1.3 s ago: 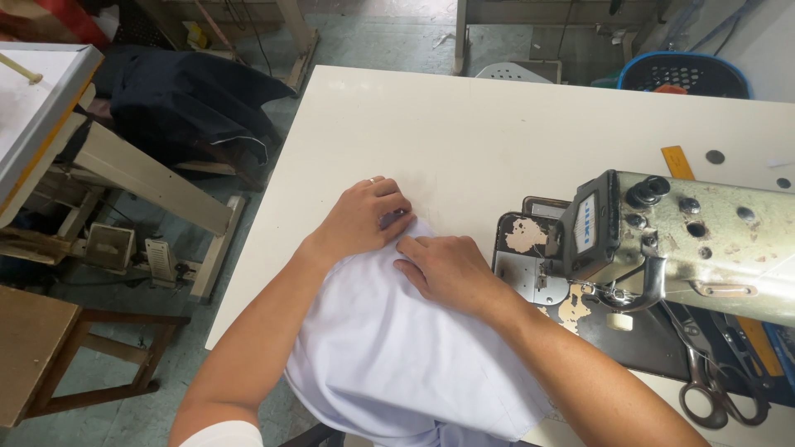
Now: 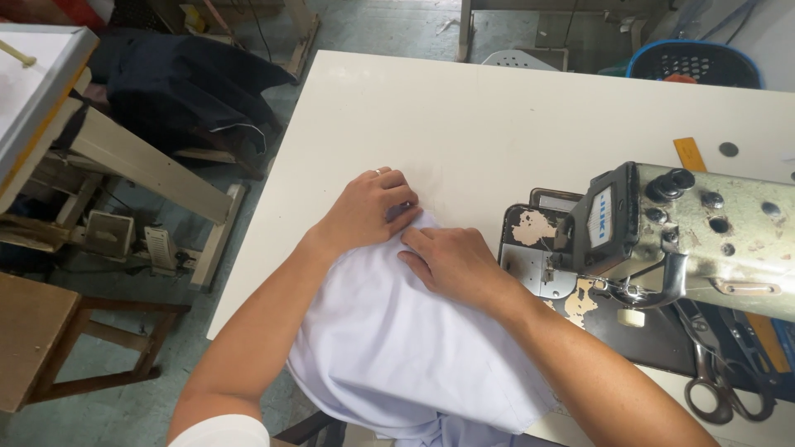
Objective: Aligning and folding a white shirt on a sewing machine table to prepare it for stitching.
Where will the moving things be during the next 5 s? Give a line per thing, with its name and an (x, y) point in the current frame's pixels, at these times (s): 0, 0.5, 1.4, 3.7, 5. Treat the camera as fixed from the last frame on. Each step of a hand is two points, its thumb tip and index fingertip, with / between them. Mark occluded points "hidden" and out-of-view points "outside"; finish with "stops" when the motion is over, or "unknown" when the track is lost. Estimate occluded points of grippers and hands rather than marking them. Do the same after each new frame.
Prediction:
white shirt: (410, 338) (411, 338) (408, 337) hidden (441, 378)
right hand: (408, 254)/(410, 250) (412, 258)/(414, 243) (508, 364)/(509, 322) (587, 444)/outside outside

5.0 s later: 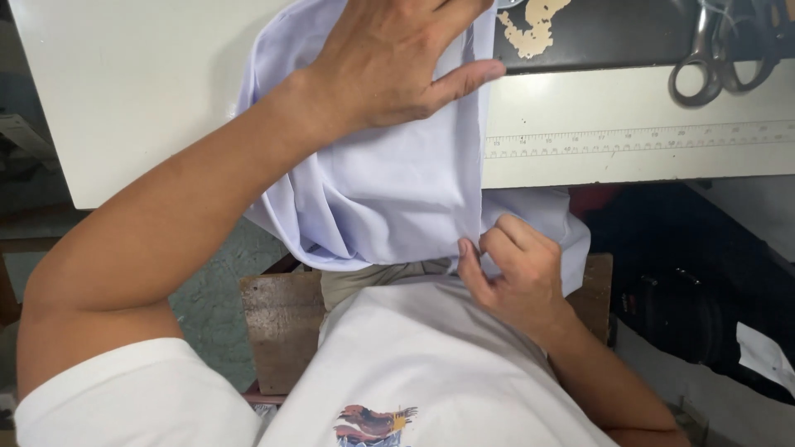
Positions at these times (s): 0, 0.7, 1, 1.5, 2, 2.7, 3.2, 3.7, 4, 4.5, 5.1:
white shirt: (385, 168) (390, 163) (392, 156) (393, 151) (393, 151) (395, 151) (398, 152) (396, 150) (395, 152) (390, 150) (396, 143)
left hand: (507, 67)/(483, 7) (485, 129)/(477, 34) (472, 105)/(446, 61) (473, 96)/(462, 42) (471, 97)/(470, 39) (492, 113)/(486, 30) (490, 130)/(484, 32) (489, 119)/(487, 27) (491, 137)/(485, 31) (487, 152)/(487, 21) (492, 129)/outside
right hand: (465, 235)/(494, 264) (526, 41)/(494, 25) (522, 40)/(486, 34) (535, 44)/(490, 37) (542, 44)/(492, 40) (538, 42)/(491, 38) (553, 30)/(506, 15) (532, 43)/(493, 37) (536, 42)/(498, 34) outside/(584, 12) outside

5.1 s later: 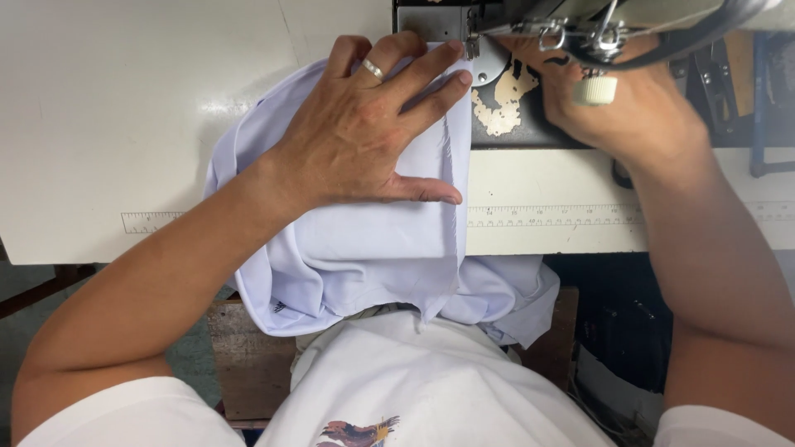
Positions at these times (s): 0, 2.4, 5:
white shirt: (366, 211) (377, 222) (365, 195)
left hand: (463, 201)/(459, 74) (453, 182)/(488, 100) (429, 236)/(487, 123)
right hand: (555, 54)/(517, 25) (445, 300)/(446, 300) (588, 16)/outside

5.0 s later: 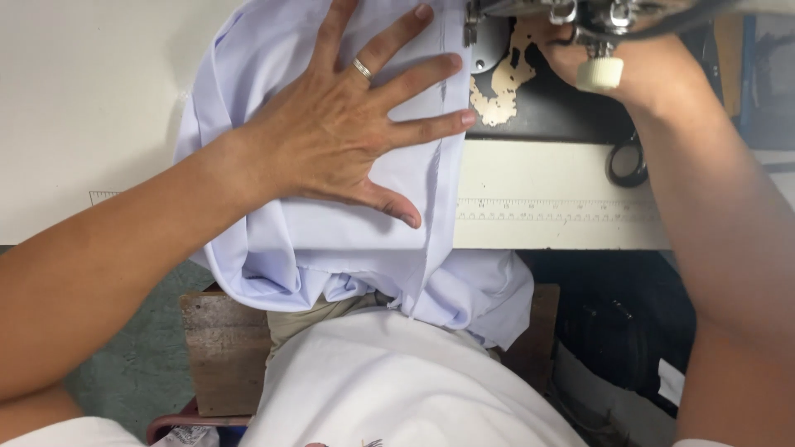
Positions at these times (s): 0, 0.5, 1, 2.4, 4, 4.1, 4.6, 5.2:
white shirt: (348, 186) (343, 187) (352, 194) (319, 168) (331, 258) (329, 242) (327, 203) (325, 198)
left hand: (413, 230)/(475, 116) (410, 212)/(477, 97) unknown
right hand: (578, 14)/outside (563, 32)/(556, 51) (464, 293)/(454, 267) (442, 299)/(440, 293) (409, 413)/(389, 375) (444, 290)/(457, 267) (439, 262)/(447, 264) (519, 28)/(482, 19)

